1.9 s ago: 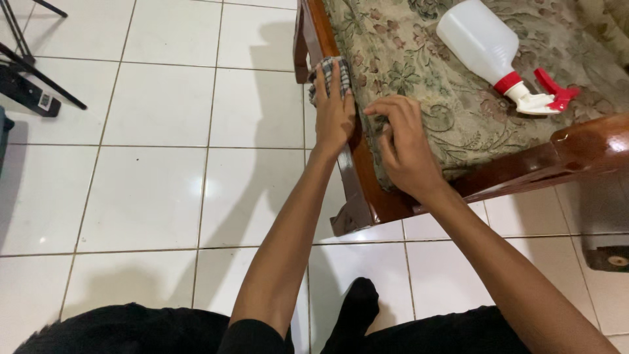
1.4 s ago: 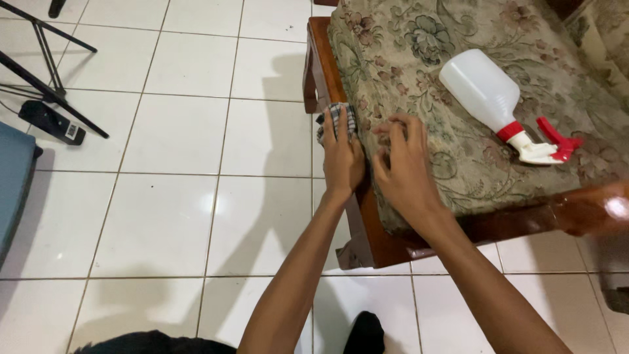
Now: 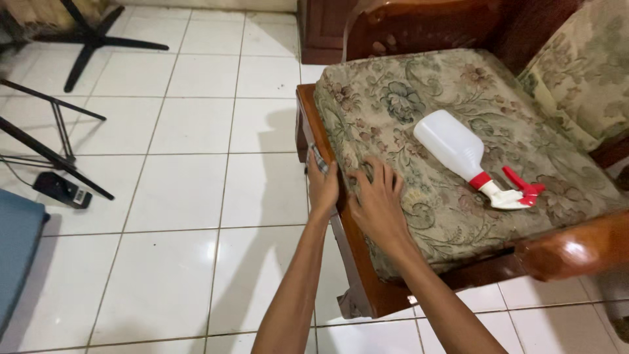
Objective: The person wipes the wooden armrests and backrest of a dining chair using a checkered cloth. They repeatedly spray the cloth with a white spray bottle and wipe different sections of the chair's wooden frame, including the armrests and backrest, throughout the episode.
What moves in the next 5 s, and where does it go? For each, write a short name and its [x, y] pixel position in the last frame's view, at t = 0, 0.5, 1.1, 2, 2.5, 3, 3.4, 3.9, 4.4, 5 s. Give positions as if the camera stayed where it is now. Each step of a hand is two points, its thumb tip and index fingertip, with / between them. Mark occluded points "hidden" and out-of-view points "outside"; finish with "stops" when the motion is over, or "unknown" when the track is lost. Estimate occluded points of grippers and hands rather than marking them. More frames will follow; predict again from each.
checkered cloth: [319, 160] [356, 130] [405, 166] [410, 192] stops
left hand: [334, 163]/[310, 149] [367, 147]/[349, 127] [394, 163]/[384, 145] [361, 93]/[348, 76] [365, 88]/[338, 69] [363, 92]/[337, 75] [357, 101]/[331, 82] [364, 133]/[362, 101] outside outside
right hand: [354, 197]/[352, 174] [379, 196]/[387, 171] [413, 228]/[439, 189] [362, 212]/[382, 173] [370, 212]/[387, 178] [378, 227]/[393, 190] [403, 226]/[415, 202] [500, 257]/[507, 238] [624, 205]/outside outside

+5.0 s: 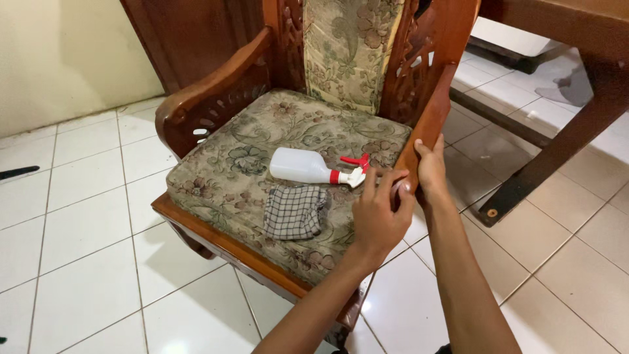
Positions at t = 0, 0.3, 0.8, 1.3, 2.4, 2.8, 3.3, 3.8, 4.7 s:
wooden armchair with floral cushions: [322, 138] [324, 136] [316, 134] [314, 135] [305, 134] [295, 134] [292, 140] stops
left hand: [404, 189]/[403, 172] [415, 186]/[413, 170] [273, 135]/[273, 129] [205, 123]/[183, 95] [182, 142]/[171, 108] [173, 154]/[154, 119] [165, 168]/[139, 130] [283, 224]/[279, 209] [294, 215]/[291, 209]
right hand: [420, 142]/[437, 131] [425, 137]/[430, 128] [340, 159]/[355, 129] [286, 182]/[300, 152] [269, 213]/[258, 195] [276, 219]/[259, 203] [305, 204]/[296, 185] [317, 236]/[318, 218] [336, 229]/[328, 213]

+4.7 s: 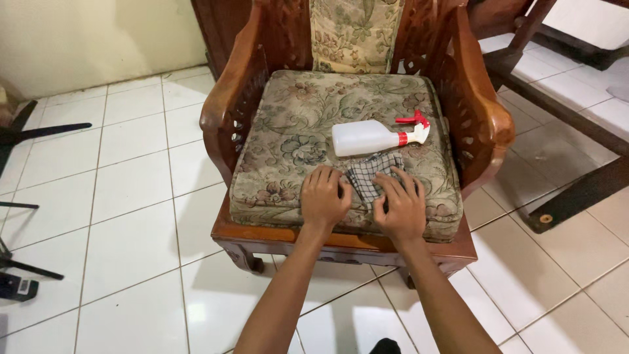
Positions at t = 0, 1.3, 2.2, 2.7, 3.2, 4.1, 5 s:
checkered cloth: [375, 177] [375, 177] [375, 177] [375, 177] [375, 177] [375, 177] [427, 149]
white spray bottle with red trigger: [372, 138] [372, 138] [372, 138] [372, 138] [372, 138] [372, 138] [342, 136]
wooden armchair with floral cushions: [349, 103] [347, 104] [345, 111] [348, 111] [343, 116] stops
left hand: [342, 181]/[339, 176] [228, 125]/[237, 84] [237, 134]/[229, 99] [257, 87]/[243, 57] [238, 98]/[244, 61] [338, 113]/[342, 100] [392, 136]/[386, 115]
right hand: [383, 196]/[377, 181] [470, 135]/[483, 94] [462, 128]/[488, 103] [449, 97]/[466, 63] [466, 103]/[458, 66] [405, 150]/[426, 150] [428, 134]/[440, 129]

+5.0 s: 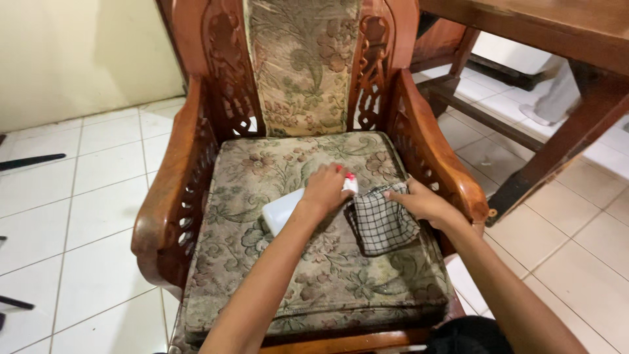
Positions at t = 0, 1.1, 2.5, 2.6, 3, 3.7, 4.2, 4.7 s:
checkered cloth: [384, 218] [328, 36] [317, 52] [316, 52] [311, 56] [310, 60] [298, 75] [256, 87]
white spray bottle with red trigger: [298, 206] [301, 104] [296, 124] [301, 123] [294, 129] [293, 133] [274, 166] [266, 161]
left hand: [351, 194]/[343, 172] [299, 78]/[308, 54] [301, 96]/[306, 78] [305, 97]/[311, 78] [293, 95]/[300, 80] [292, 94]/[296, 76] [243, 126]/[237, 121] [266, 107]/[264, 99]
right hand: [386, 193]/[397, 183] [353, 52]/[341, 52] [356, 69]/[339, 68] [358, 69]/[338, 67] [357, 70]/[335, 66] [342, 75]/[329, 72] [323, 89]/[320, 83] [277, 90]/[275, 89]

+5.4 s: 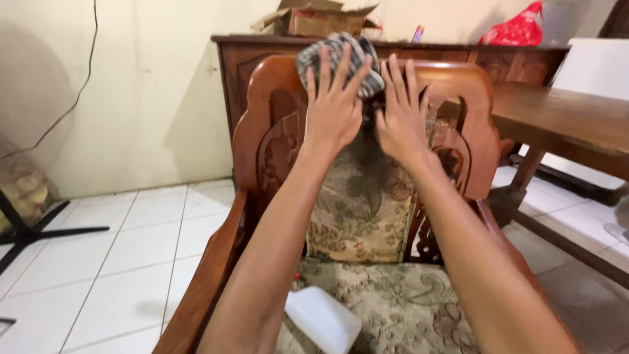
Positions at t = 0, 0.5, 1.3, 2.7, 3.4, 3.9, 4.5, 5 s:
checkered cloth: [339, 66] [315, 56] [322, 63] [323, 73] [392, 75] [386, 72] [423, 72] [415, 68]
left hand: [355, 94]/[367, 57] [347, 68]/[346, 35] [331, 83]/[353, 60] [349, 112]/[353, 82] [329, 75]/[322, 59] [328, 100]/[323, 59] [331, 102]/[327, 62] [330, 105]/[326, 67]
right hand: [378, 112]/[385, 65] [369, 110]/[382, 63] [372, 109]/[385, 64] [386, 107]/[392, 78] [375, 96]/[384, 58] [355, 100]/[367, 58] [374, 96]/[410, 51] [384, 93]/[402, 53]

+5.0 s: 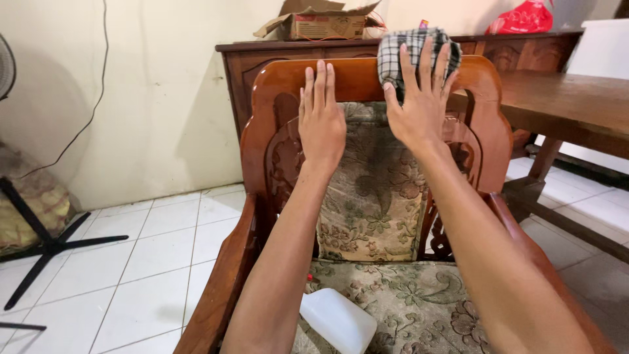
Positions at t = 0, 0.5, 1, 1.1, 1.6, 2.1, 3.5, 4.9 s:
checkered cloth: [419, 61] [364, 70] [283, 61] [267, 71] [258, 101] [277, 120] [284, 156] [285, 157]
left hand: [334, 102]/[328, 65] [373, 85]/[378, 51] [281, 84]/[266, 56] [271, 91]/[250, 69] [256, 113]/[246, 106] [286, 155]/[285, 121] [291, 177]/[297, 149] [283, 176]/[295, 153]
right hand: [388, 87]/[405, 46] [353, 128]/[390, 60] [320, 158]/[336, 108] [318, 159]/[333, 105] [323, 156]/[336, 104] [321, 155]/[335, 102] [330, 187]/[338, 154] [331, 190]/[337, 155]

